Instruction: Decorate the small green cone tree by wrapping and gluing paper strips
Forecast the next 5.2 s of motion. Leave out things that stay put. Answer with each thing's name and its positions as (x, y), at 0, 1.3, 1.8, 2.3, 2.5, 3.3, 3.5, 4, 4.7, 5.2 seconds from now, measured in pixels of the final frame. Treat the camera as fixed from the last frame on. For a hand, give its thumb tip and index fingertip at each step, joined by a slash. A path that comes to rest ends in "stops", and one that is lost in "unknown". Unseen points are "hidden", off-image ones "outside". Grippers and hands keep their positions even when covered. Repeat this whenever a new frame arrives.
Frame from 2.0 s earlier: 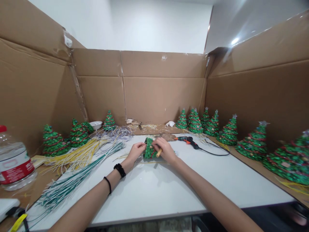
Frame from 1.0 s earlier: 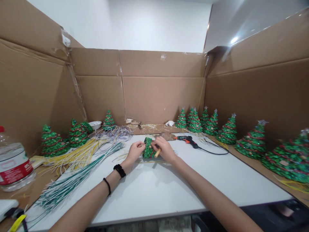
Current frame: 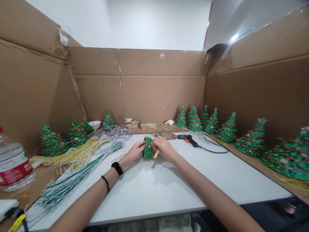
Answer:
wooden-handled awl: (156, 154) (161, 144) (162, 140) (167, 139) (170, 138) (161, 134) stops
right hand: (152, 145)/(153, 150) (157, 137)/(157, 138) (160, 133)/(160, 138) (166, 128)/(162, 139) (159, 132)/(161, 146) (152, 134)/(157, 144) (152, 135)/(157, 142) (153, 135)/(160, 143) (151, 135)/(156, 143) (151, 136)/(157, 143)

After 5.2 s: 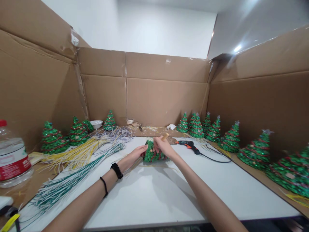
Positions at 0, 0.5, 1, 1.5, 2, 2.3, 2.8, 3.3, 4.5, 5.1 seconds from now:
wooden-handled awl: (164, 137) (164, 137) (164, 138) (165, 138) (164, 138) (165, 138) (166, 139) (166, 139) (157, 147) (157, 149)
left hand: (149, 146)/(154, 150) (149, 146)/(154, 150) (149, 146)/(153, 150) (150, 147)/(154, 151) (150, 147)/(154, 151) (151, 146)/(152, 154) (151, 146)/(155, 152) (151, 146)/(154, 153) (148, 142)/(146, 139) (150, 144)/(147, 141)
right hand: (154, 140)/(159, 148) (154, 139)/(159, 148) (153, 139)/(159, 148) (154, 139)/(159, 148) (154, 139)/(158, 148) (153, 138)/(159, 149) (153, 138)/(159, 151) (154, 138)/(159, 151) (148, 142)/(149, 146) (148, 143)/(151, 147)

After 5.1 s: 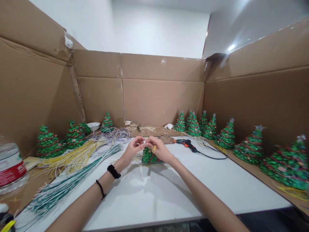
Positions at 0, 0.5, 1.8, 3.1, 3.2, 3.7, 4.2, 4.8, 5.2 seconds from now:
wooden-handled awl: (154, 149) (155, 150) (168, 132) hidden hidden hidden (171, 138) (167, 140) (164, 138)
left hand: (147, 144)/(145, 141) (146, 145)/(147, 142) (147, 147)/(146, 154) (148, 147)/(152, 152) (148, 147)/(151, 153) stops
right hand: (145, 144)/(149, 147) (145, 144)/(148, 149) (166, 129)/(166, 135) (161, 134)/(163, 139) (160, 134)/(162, 138) (159, 133)/(160, 136) (160, 131)/(162, 146) (156, 135)/(161, 150) (152, 135)/(157, 148)

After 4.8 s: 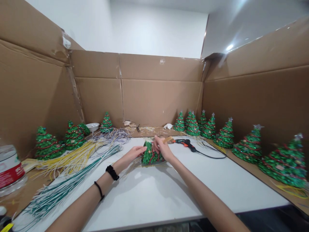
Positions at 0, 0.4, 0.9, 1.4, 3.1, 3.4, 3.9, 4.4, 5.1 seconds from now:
wooden-handled awl: (166, 140) (163, 138) (159, 137) (160, 137) (161, 133) (161, 132) (161, 132) (161, 132) (168, 133)
right hand: (155, 135)/(160, 150) (151, 135)/(156, 148) (148, 136)/(154, 147) (149, 136)/(155, 146) (155, 133)/(153, 141) (155, 133)/(153, 141) (154, 134)/(153, 142) (155, 133)/(154, 141) (163, 131)/(161, 135)

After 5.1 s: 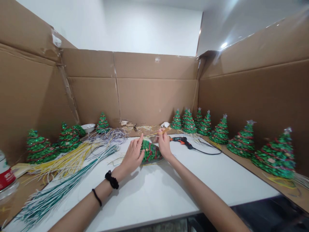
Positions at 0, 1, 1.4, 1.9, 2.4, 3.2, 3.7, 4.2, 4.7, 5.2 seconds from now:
wooden-handled awl: (165, 131) hidden hidden hidden hidden hidden (163, 134) (156, 135) (163, 132) (172, 128)
thin pale yellow paper strip: hidden hidden hidden hidden (152, 160) (141, 140) (134, 147) (137, 165) (142, 136) (136, 127)
left hand: (143, 149)/(144, 134) (118, 135)/(114, 123) (99, 121)/(107, 121) (141, 163)/(143, 166) (144, 163)/(145, 165) (141, 141)/(140, 140) (138, 136)/(137, 148) (145, 142)/(145, 150) (134, 134)/(135, 141) (110, 127)/(112, 134)
right hand: (160, 130)/(157, 134) (155, 137)/(155, 138) (155, 136)/(154, 138) (154, 136)/(152, 138) (155, 135)/(154, 137) (143, 141)/(145, 147) (156, 129)/(151, 128) (145, 140)/(146, 141) (153, 133)/(156, 137) (162, 125)/(163, 129)

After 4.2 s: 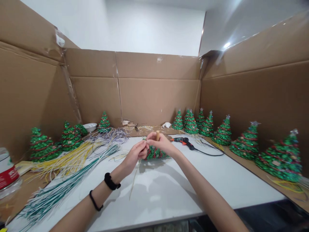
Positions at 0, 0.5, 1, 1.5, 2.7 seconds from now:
wooden-handled awl: (158, 135) (164, 132) (174, 128) (160, 134) (156, 137)
thin pale yellow paper strip: (138, 165) (144, 135) (138, 127) (149, 147) (147, 148)
left hand: (147, 142)/(147, 150) (135, 134)/(137, 141) (112, 126)/(113, 133) (152, 150)/(152, 157) (149, 150)/(151, 155)
right hand: (147, 140)/(148, 141) (155, 133)/(157, 137) (164, 125)/(165, 129) (149, 137)/(155, 140) (145, 140)/(145, 144)

